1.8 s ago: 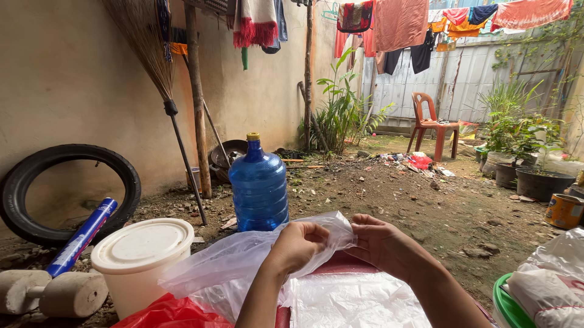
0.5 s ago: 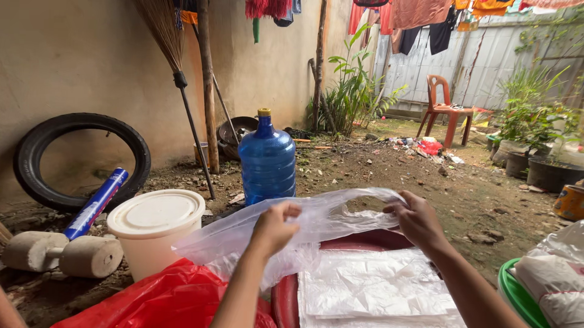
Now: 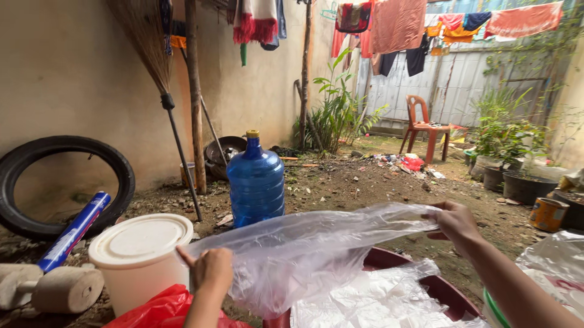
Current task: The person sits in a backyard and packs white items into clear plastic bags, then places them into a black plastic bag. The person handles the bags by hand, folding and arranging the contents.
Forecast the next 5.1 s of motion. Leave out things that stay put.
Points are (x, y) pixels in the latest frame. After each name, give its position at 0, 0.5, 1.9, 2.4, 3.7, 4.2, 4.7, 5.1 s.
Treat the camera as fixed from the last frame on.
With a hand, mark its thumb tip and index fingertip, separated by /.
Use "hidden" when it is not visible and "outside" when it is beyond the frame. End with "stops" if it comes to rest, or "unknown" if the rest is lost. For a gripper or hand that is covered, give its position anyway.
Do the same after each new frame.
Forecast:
clear plastic bag with handles: (297, 244) (291, 209) (299, 284) (318, 240) (305, 264) (295, 264) (292, 274) (295, 265)
left hand: (220, 255)/(227, 267) (176, 233)/(166, 190) (251, 296)/(245, 283) (268, 235)/(255, 203) (250, 235)/(251, 242) (211, 246)/(214, 244) (203, 265)/(210, 264) (209, 264)/(213, 257)
right hand: (431, 213)/(426, 211) (450, 209)/(453, 209) (288, 240)/(294, 223) (327, 178)/(319, 167) (299, 218)/(302, 215) (304, 236)/(304, 220) (390, 292)/(391, 293) (338, 306)/(340, 300)

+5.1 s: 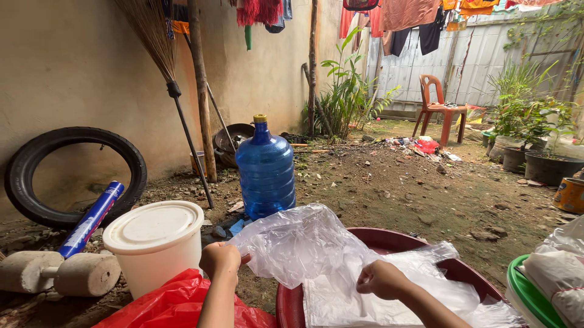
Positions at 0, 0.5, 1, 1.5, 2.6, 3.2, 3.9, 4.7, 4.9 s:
clear plastic bag with handles: (315, 251) (335, 237) (345, 252) (331, 241) (365, 213) (376, 196) (337, 228) (321, 230) (326, 221)
left hand: (230, 250)/(233, 243) (200, 249)/(206, 242) (255, 218)/(261, 216) (262, 197)/(268, 208) (293, 209)/(287, 214) (290, 232)/(285, 233) (285, 165)/(289, 182) (253, 172)/(261, 161) (260, 166)/(256, 164)
right hand: (359, 290)/(360, 284) (447, 218)/(448, 220) (355, 204)/(356, 193) (339, 192)/(321, 176) (348, 132)/(349, 136) (364, 98)/(373, 99) (299, 183)/(291, 170) (315, 190)/(320, 194) (324, 165)/(330, 167)

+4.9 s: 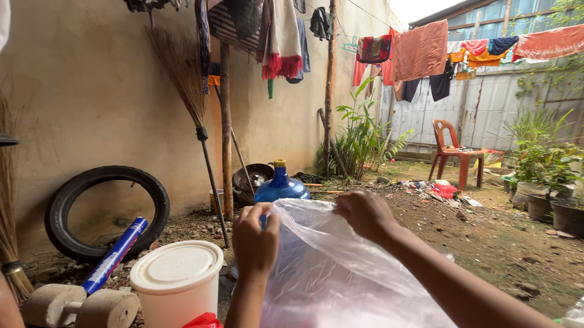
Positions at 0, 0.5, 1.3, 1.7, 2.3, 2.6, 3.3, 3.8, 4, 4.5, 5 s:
clear plastic bag with handles: (338, 269) (360, 275) (378, 320) (374, 319) (387, 315) (374, 316) outside (315, 327) outside outside outside
left hand: (274, 212)/(271, 209) (275, 260)/(276, 254) (275, 322)/outside outside (304, 307)/(311, 313) (276, 319)/outside outside outside (163, 327)/outside (384, 306)/(379, 296) (405, 307)/(402, 313)
right hand: (335, 210)/(341, 213) (319, 259)/(326, 235) outside outside outside outside (426, 292)/(430, 288) (485, 289)/(485, 287) (477, 308)/(473, 306) (436, 326)/(433, 326) (439, 310)/(428, 317)

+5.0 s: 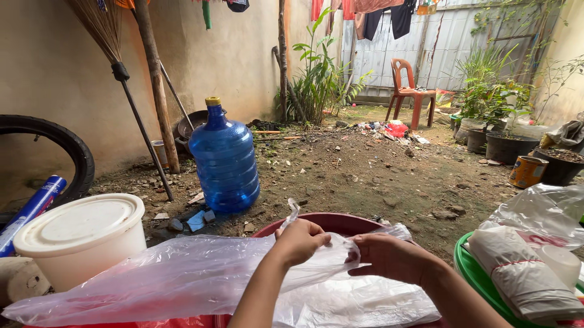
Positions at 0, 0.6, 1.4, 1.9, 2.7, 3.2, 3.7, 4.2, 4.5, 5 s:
clear plastic bag with handles: (210, 278) (205, 279) (197, 278) (199, 274) (267, 264) (266, 269) (290, 256) (277, 263) (271, 265) (261, 265)
left hand: (329, 239)/(326, 245) (306, 239)/(294, 246) (326, 223)/(325, 222) (315, 216)/(315, 212) (231, 311)/(226, 285) (220, 294)/(215, 289) (140, 272)/(149, 258) (116, 290)/(112, 281) (118, 286)/(117, 278) (102, 286)/(113, 283)
right hand: (357, 238)/(347, 246) (342, 245)/(342, 254) (336, 216)/(333, 222) (334, 224)/(334, 222) (385, 232)/(388, 230) (382, 248)/(387, 246) (419, 262)/(422, 262) (420, 263)/(422, 260) (410, 262)/(414, 259) (404, 261)/(411, 267)

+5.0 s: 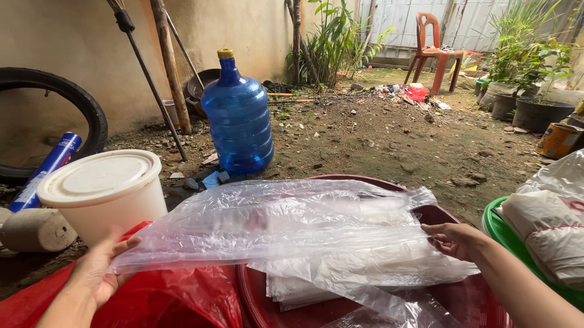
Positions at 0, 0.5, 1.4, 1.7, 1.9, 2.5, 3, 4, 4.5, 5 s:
clear plastic bag with handles: (278, 226) (268, 229) (268, 235) (276, 231) (272, 239) (219, 249) (231, 245) (237, 244) (245, 249) (267, 253)
left hand: (125, 240)/(135, 238) (101, 262)/(109, 246) (116, 252)/(120, 261) (119, 261)/(117, 268) (117, 267)/(111, 275) (337, 192)/(329, 202) (376, 191)/(380, 195) (384, 195)/(386, 193) (306, 192)/(301, 187) (113, 256)/(100, 274)
right hand: (423, 227)/(429, 234) (451, 221)/(443, 230) (407, 216)/(419, 231) (416, 206)/(424, 220) (418, 206)/(425, 216) (376, 198)/(372, 194) (391, 197)/(385, 192) (392, 198)/(379, 195) (387, 199)/(391, 206) (401, 219)/(407, 229)

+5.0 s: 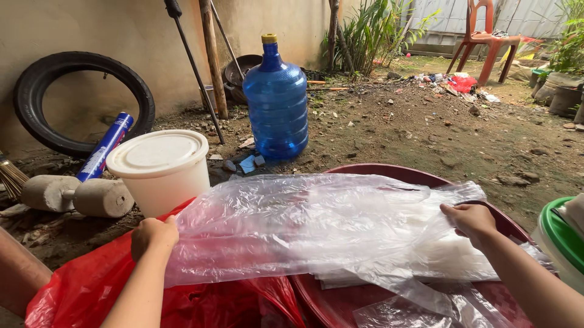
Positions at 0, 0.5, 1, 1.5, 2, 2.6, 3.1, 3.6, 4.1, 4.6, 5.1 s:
clear plastic bag with handles: (306, 228) (318, 219) (318, 230) (330, 221) (356, 216) (365, 196) (366, 193) (369, 223) (366, 199) (348, 184) (357, 172)
left hand: (171, 216)/(159, 230) (174, 217)/(165, 226) (198, 217)/(179, 230) (195, 190)/(195, 195) (246, 209)/(243, 217) (265, 187)/(272, 191) (266, 205)/(270, 180) (269, 186)/(257, 204) (290, 146)/(282, 154) (242, 124)/(257, 134) (201, 143)/(217, 151)
right hand: (442, 207)/(448, 218) (474, 200)/(471, 213) (400, 200)/(421, 213) (404, 188)/(407, 192) (358, 242)/(361, 209) (398, 228)/(383, 205) (457, 212)/(435, 211) (382, 181)/(380, 174) (325, 160)/(323, 140) (416, 162)/(420, 168) (515, 118)/(515, 135)

